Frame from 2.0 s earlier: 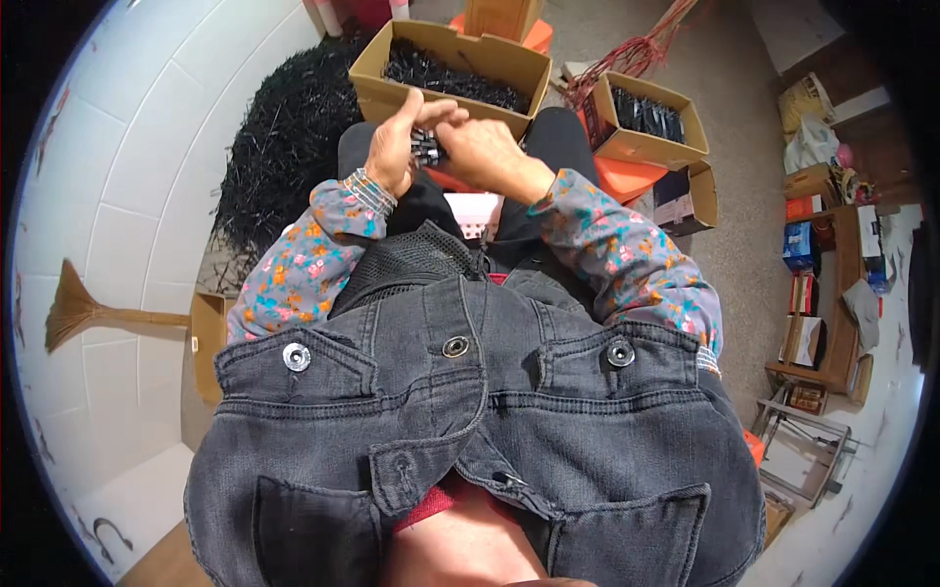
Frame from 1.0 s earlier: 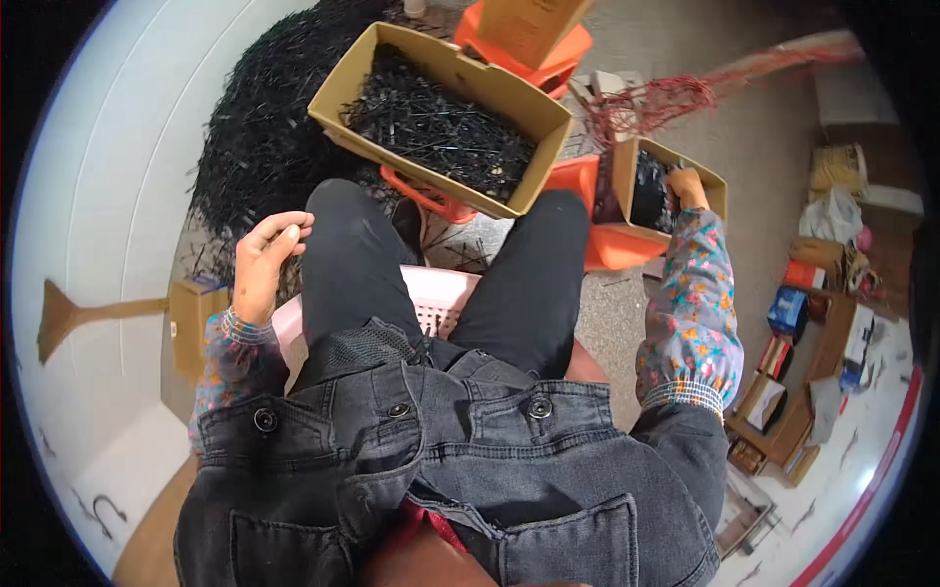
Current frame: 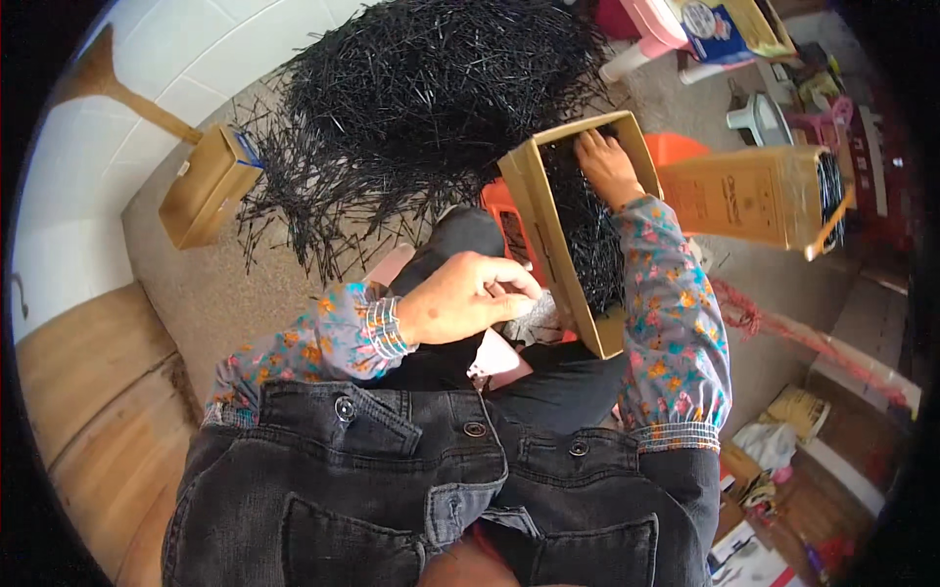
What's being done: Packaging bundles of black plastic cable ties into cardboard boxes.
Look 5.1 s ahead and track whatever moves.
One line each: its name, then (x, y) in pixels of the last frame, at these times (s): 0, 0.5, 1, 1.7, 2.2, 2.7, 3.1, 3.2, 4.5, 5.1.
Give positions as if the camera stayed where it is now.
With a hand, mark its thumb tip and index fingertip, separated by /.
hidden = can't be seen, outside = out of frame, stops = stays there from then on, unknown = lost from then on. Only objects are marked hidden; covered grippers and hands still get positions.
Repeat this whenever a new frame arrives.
bundle of black cable ties: hidden hidden hidden (659, 266) (553, 346) (524, 315) (531, 316) (530, 314) (537, 348) (524, 348)
left hand: (526, 307)/(533, 301) (528, 288)/(537, 286) (528, 276)/(532, 269) (532, 270)/(536, 262) (558, 332)/(563, 328) (558, 302)/(569, 317) (552, 326)/(558, 330) (553, 334)/(559, 332) (548, 375)/(554, 364) (543, 383)/(560, 365)
right hand: (585, 158)/(581, 146) (594, 155)/(594, 146) (605, 174)/(610, 173) (651, 293)/(647, 293) (559, 347)/(546, 348) (536, 353)/(522, 342) (612, 369)/(592, 363) (603, 373)/(585, 371) (606, 348)/(603, 344) (597, 377)/(596, 368)

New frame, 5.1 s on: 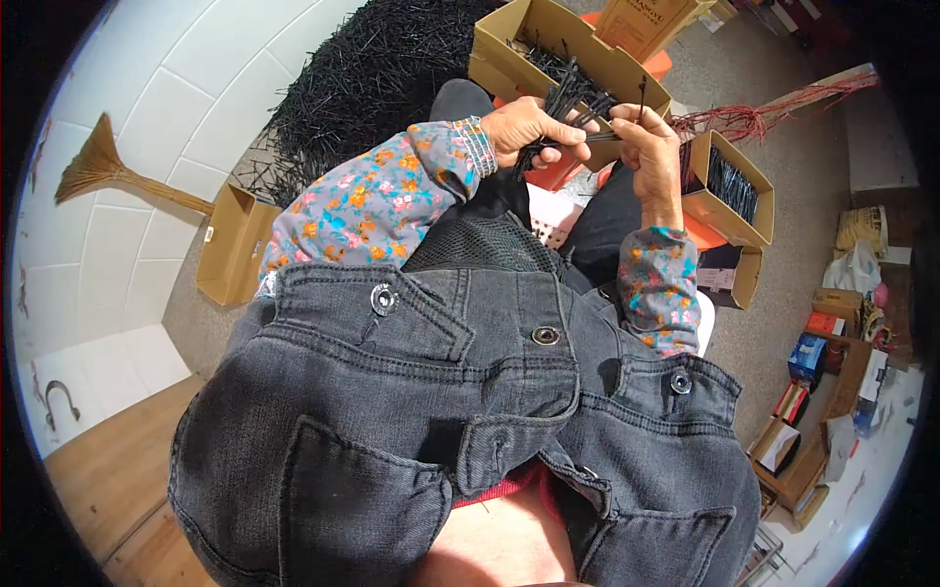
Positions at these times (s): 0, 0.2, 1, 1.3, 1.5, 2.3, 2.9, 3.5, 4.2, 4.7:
bundle of black cable ties: (549, 122) (554, 122) (558, 126) (558, 125) (559, 126) (574, 131) (567, 126) (567, 127) (559, 121) (560, 120)
left hand: (582, 134)/(591, 130) (584, 143)/(590, 136) (583, 151)/(587, 150) (585, 151)/(592, 152) (579, 156)/(585, 156) (579, 163)/(577, 165) (589, 150)/(581, 164) (587, 158)/(576, 168) (584, 153)/(587, 146) (588, 148)/(595, 139)
right hand: (622, 113)/(618, 114) (618, 109)/(614, 109) (624, 109)/(619, 114) (660, 100)/(650, 108) (662, 97)/(649, 106) (641, 98)/(636, 115) (644, 104)/(641, 106) (627, 115)/(626, 124) (641, 102)/(634, 110) (628, 128)/(622, 125)

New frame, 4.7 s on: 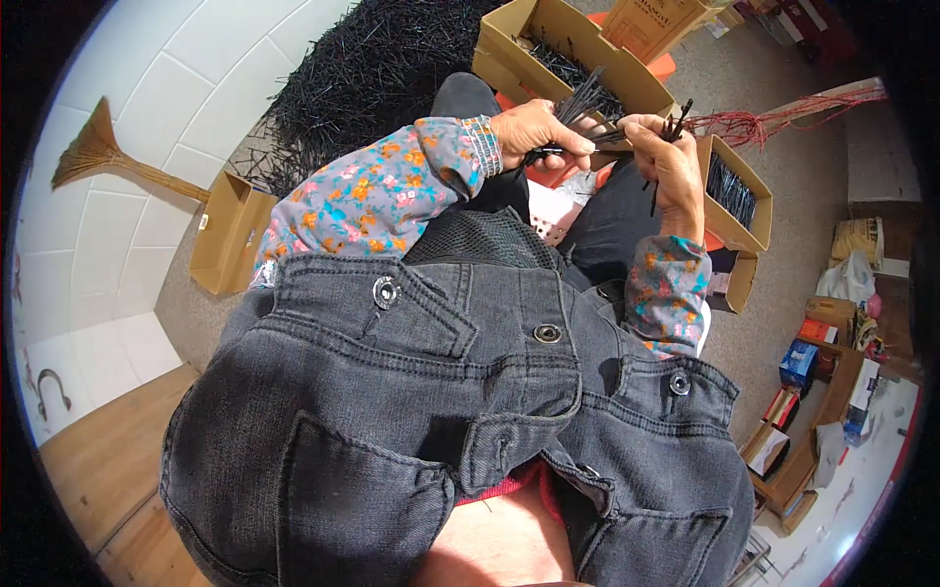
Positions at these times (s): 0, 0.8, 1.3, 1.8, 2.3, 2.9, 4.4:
bundle of black cable ties: (564, 117) (559, 114) (559, 113) (564, 115) (569, 116) (579, 127) (598, 127)
left hand: (591, 147)/(598, 138) (586, 131)/(588, 130) (590, 133)/(592, 130) (590, 135)/(602, 131) (592, 136)/(602, 136) (585, 155)/(569, 165) (565, 65)/(580, 80)
right hand: (632, 129)/(626, 126) (647, 117)/(637, 117) (665, 114)/(661, 122) (704, 129)/(683, 130) (669, 107)/(647, 118) (617, 131)/(617, 88) (578, 131)/(571, 150)

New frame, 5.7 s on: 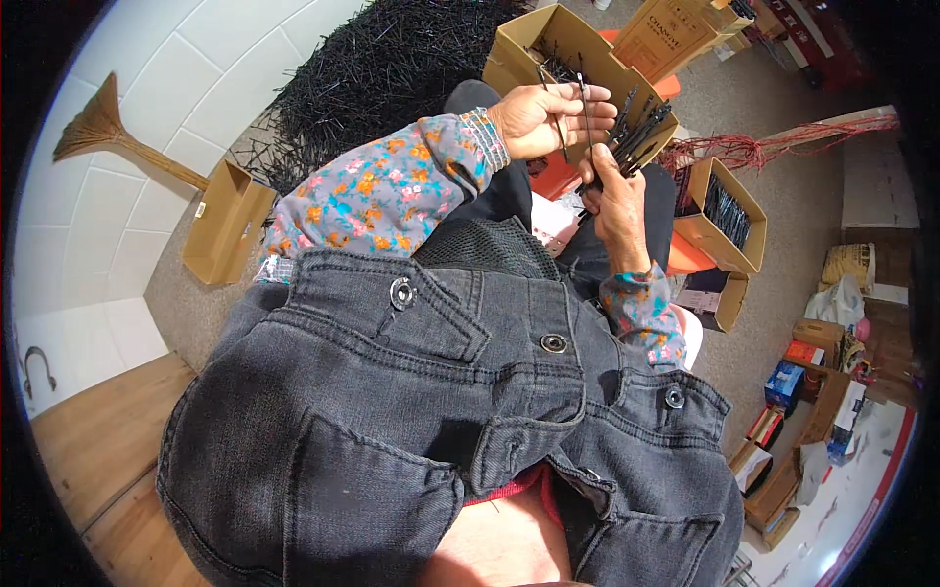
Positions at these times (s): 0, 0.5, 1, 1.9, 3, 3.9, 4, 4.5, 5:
bundle of black cable ties: (620, 154) (604, 148) (610, 151) (618, 159) (614, 155) (604, 154) (598, 154) (599, 145) (608, 144)
left hand: (580, 97)/(605, 97) (599, 125)/(617, 137) (592, 112)/(614, 111) (555, 69)/(573, 79) (546, 53)/(555, 67) (600, 119)/(596, 123) (606, 126)/(602, 127) (596, 114)/(608, 112) (594, 120)/(603, 113)
right hand: (601, 147)/(591, 156) (584, 151)/(575, 172) (593, 148)/(579, 162) (598, 150)/(587, 162) (590, 151)/(585, 170) (577, 155)/(574, 176) (573, 157)/(571, 176) (595, 152)/(581, 170) (609, 147)/(594, 158)

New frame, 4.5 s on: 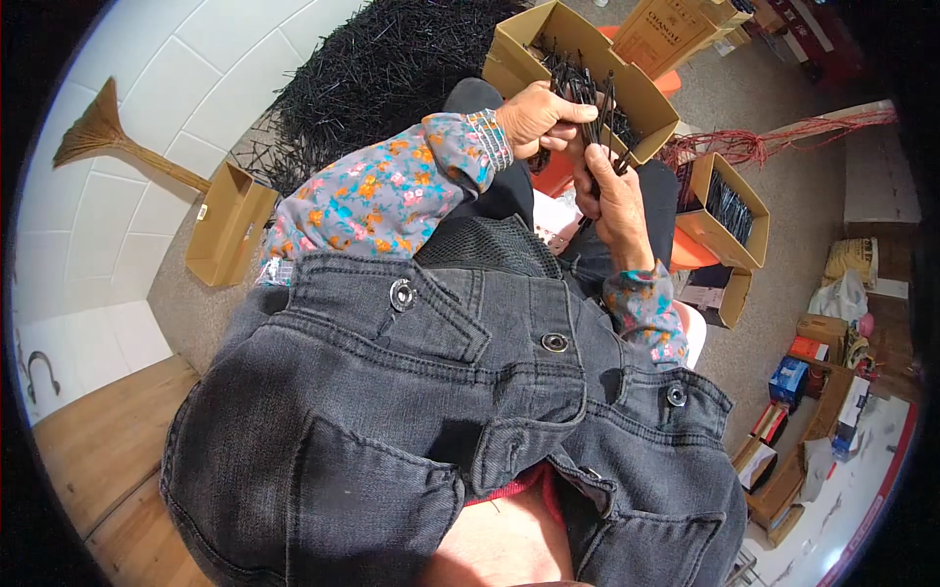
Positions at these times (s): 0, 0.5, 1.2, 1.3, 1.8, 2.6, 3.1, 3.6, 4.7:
bundle of black cable ties: (601, 141) (610, 140) (623, 142) (623, 142) (622, 143) (623, 142) (622, 142) (632, 141) (617, 146)
left hand: (597, 110)/(608, 108) (595, 116)/(604, 109) (591, 116)/(599, 106) (592, 116)/(600, 105) (612, 129)/(612, 120) (605, 106)/(605, 102) (602, 104)/(601, 108) (583, 82)/(597, 92) (564, 52)/(571, 65)
right hand: (596, 148)/(583, 167) (611, 143)/(595, 155) (631, 141)/(620, 155) (634, 141)/(620, 155) (634, 141)/(618, 153) (640, 143)/(618, 149) (637, 144)/(619, 151) (647, 144)/(623, 149) (626, 141)/(614, 158)

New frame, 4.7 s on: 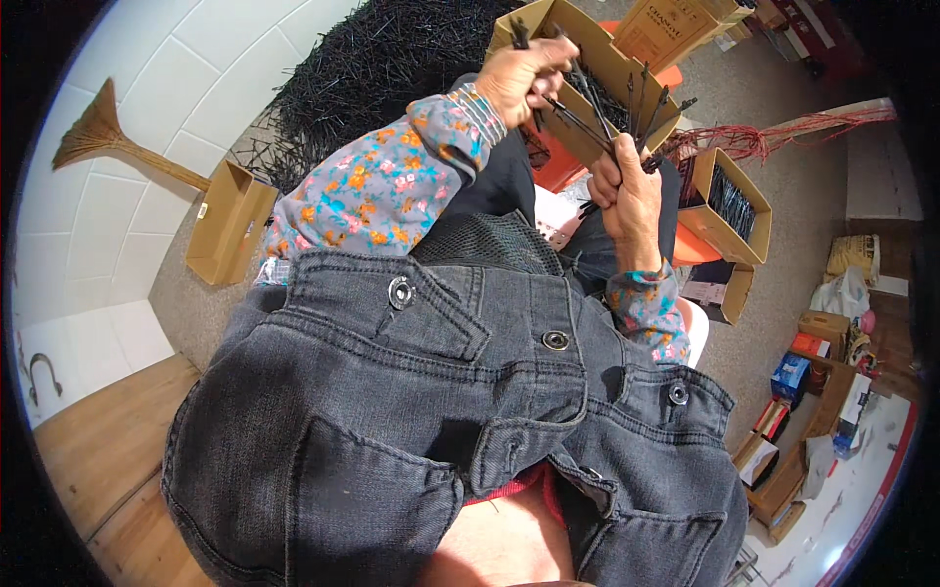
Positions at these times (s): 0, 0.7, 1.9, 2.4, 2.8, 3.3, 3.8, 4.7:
bundle of black cable ties: (620, 142) (610, 138) (583, 109) (568, 103) (535, 81) (564, 147) (562, 136) (556, 109)
left hand: (566, 48)/(573, 61) (590, 71)/(595, 79) (618, 97)/(613, 104) (607, 82)/(608, 92) (557, 50)/(567, 71) (595, 121)/(612, 165) (600, 133)/(606, 161) (600, 114)/(594, 123)
right hand: (629, 137)/(616, 154) (614, 139)/(600, 159) (617, 154)/(601, 186) (614, 160)/(594, 191) (612, 149)/(595, 172) (614, 132)/(608, 136) (630, 144)/(629, 121) (603, 139)/(574, 141)

